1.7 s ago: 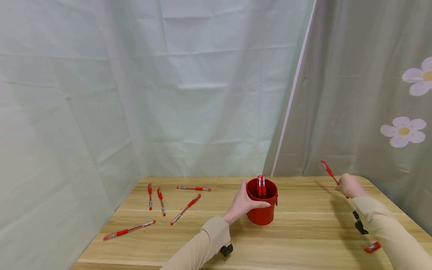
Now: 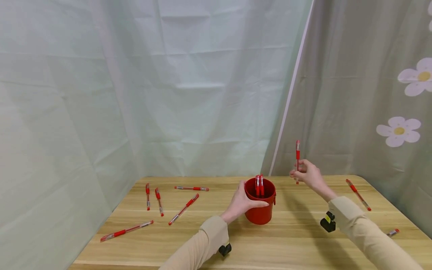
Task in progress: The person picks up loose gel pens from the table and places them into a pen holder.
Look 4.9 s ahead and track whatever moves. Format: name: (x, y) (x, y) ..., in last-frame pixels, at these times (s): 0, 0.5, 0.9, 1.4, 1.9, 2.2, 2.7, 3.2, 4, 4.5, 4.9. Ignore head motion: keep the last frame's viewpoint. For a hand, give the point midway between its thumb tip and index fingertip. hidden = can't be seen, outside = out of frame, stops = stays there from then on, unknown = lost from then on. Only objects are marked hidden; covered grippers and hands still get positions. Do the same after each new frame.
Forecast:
red gel pen: (298, 162) (298, 160) (293, 159) (294, 165) (292, 166) (288, 163) (281, 162) (273, 165) (271, 177) (268, 180) (268, 182)
right hand: (287, 169) (289, 162) (285, 160) (283, 161) (279, 159) (277, 157) (270, 152) (264, 153) (261, 164) (258, 169) (260, 171)

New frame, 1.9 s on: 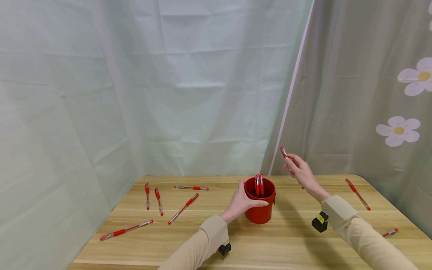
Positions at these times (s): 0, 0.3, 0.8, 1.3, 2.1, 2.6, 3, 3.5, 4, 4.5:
red gel pen: (292, 166) (287, 163) (280, 161) (272, 165) (271, 177) (268, 180) (267, 182) (267, 185) stops
right hand: (279, 158) (277, 157) (269, 151) (264, 153) (261, 163) (258, 169) (259, 171) (260, 177) (258, 180) (258, 181)

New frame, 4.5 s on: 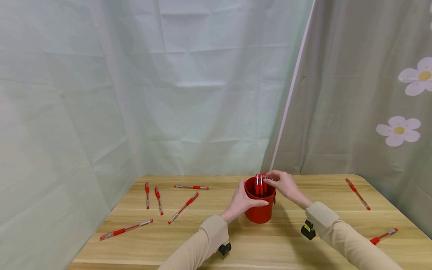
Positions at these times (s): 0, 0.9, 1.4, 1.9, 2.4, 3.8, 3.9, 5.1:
red gel pen: (381, 237) (381, 237) (381, 237) (381, 237) (381, 237) (381, 237) (371, 243) (366, 238)
right hand: (258, 180) (265, 176) (278, 180) (296, 189) (313, 206) (358, 239) stops

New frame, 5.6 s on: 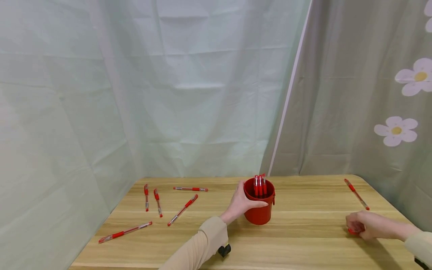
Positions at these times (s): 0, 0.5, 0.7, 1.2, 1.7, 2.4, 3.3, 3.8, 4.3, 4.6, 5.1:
red gel pen: (363, 233) (364, 229) (364, 227) (358, 221) (349, 210) (334, 198) (315, 187) (307, 182) (293, 173) (288, 168) (279, 166)

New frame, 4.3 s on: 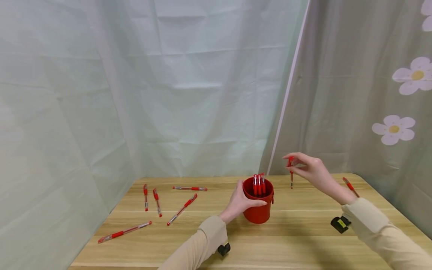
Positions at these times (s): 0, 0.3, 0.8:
red gel pen: (292, 172) (286, 167) (278, 165)
right hand: (281, 166) (277, 161) (271, 154)

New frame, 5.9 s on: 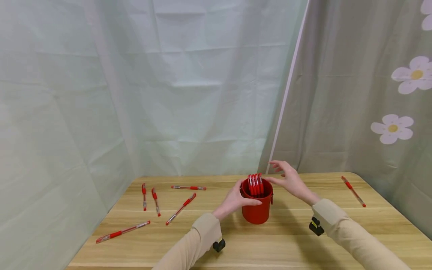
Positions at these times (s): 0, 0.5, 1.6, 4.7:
red gel pen: (354, 191) (354, 191) hidden (340, 181)
right hand: (262, 172) (276, 170) (324, 171) (337, 189)

